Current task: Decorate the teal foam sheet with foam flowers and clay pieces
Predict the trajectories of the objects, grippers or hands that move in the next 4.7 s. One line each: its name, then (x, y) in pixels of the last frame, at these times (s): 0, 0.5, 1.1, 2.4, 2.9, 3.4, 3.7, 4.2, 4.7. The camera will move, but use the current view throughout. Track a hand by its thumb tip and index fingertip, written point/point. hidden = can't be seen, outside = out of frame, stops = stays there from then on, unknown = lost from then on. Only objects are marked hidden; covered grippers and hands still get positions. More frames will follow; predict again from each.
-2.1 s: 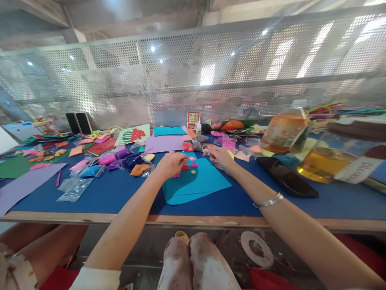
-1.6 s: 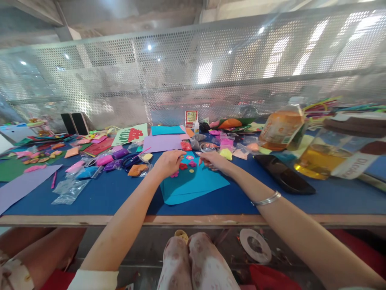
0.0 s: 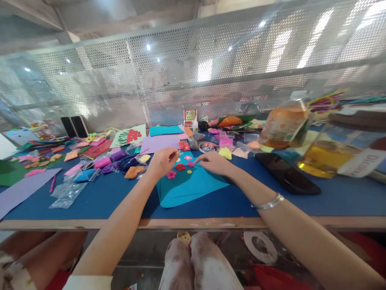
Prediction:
left hand: (178, 155)/(179, 154) (179, 159)/(180, 159) (177, 157)/(179, 157) (178, 160)/(181, 158) (179, 162)/(180, 162) (178, 163)/(180, 162) (176, 161)/(181, 159) (179, 159)/(182, 158) (184, 165)/(184, 163)

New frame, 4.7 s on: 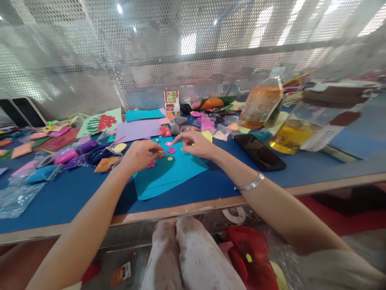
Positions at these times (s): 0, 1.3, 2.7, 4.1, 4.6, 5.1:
left hand: (163, 153)/(164, 151) (150, 155)/(156, 154) (154, 160)/(160, 158) (176, 153)/(179, 155) (164, 144)/(169, 141) (170, 151)/(174, 150)
right hand: (186, 150)/(175, 147) (179, 176)/(170, 163) (180, 172)/(169, 163) (174, 148)/(173, 162) (187, 140)/(183, 137) (188, 141)/(184, 138)

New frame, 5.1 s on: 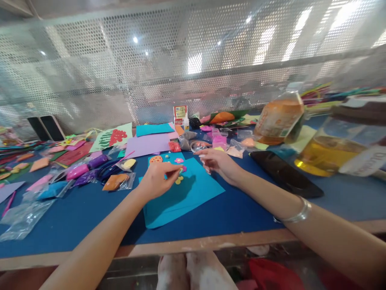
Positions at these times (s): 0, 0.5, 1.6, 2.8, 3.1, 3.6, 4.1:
right hand: (199, 159)/(195, 155) (197, 150)/(204, 168) (192, 164)/(192, 169) (200, 162)/(192, 163) (200, 162)/(193, 165) (201, 166)/(194, 172) (202, 168)/(193, 174)

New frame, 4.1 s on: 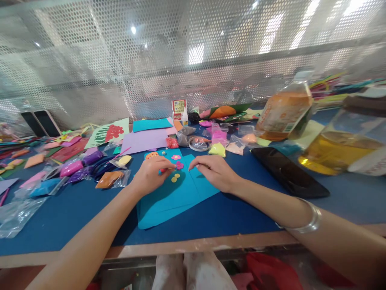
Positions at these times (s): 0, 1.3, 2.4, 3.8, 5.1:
left hand: (174, 169)/(177, 169) (174, 168)/(174, 168) (169, 163)/(170, 161) (178, 169)/(179, 164) (177, 170)/(177, 162)
right hand: (199, 166)/(189, 172) (254, 153)/(239, 151) (175, 166)/(172, 166) (182, 154)/(179, 160) (180, 167)/(176, 163)

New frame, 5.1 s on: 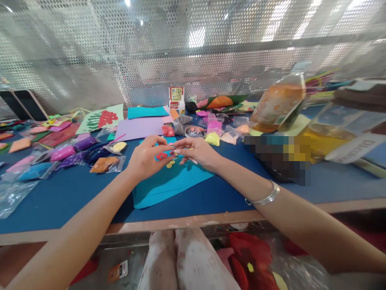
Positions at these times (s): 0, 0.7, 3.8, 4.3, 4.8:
yellow clay lump: hidden hidden (207, 160) (197, 154) (188, 147)
right hand: (175, 153)/(171, 149) (178, 163)/(172, 161) (198, 158)/(183, 156) (184, 111)/(174, 130) (176, 130)/(172, 136)

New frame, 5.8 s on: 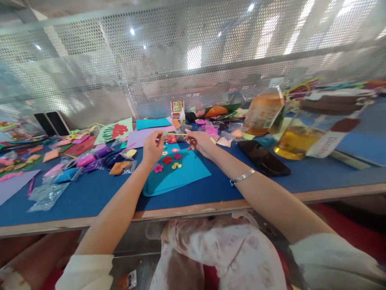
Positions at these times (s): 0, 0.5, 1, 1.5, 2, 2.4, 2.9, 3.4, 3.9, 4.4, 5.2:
yellow clay lump: (186, 135) (179, 141) (187, 136) hidden hidden hidden hidden (187, 136) (189, 136) hidden hidden
left hand: (166, 135)/(167, 133) (178, 144)/(181, 141) (168, 140)/(169, 138) (171, 142)/(172, 141) (174, 146)/(174, 146) (175, 149)/(177, 148) (172, 159)/(172, 159) (173, 163)/(176, 161) (164, 154)/(168, 151) (163, 153)/(166, 151) (162, 150)/(164, 147)
right hand: (186, 131)/(185, 139) (176, 137)/(179, 146) (185, 130)/(187, 138) (186, 137)/(184, 138) (182, 131)/(187, 144) (184, 137)/(184, 140) (186, 133)/(187, 137) (183, 138)/(181, 134) (186, 135)/(185, 136) (184, 139)/(181, 141) (183, 137)/(180, 138)

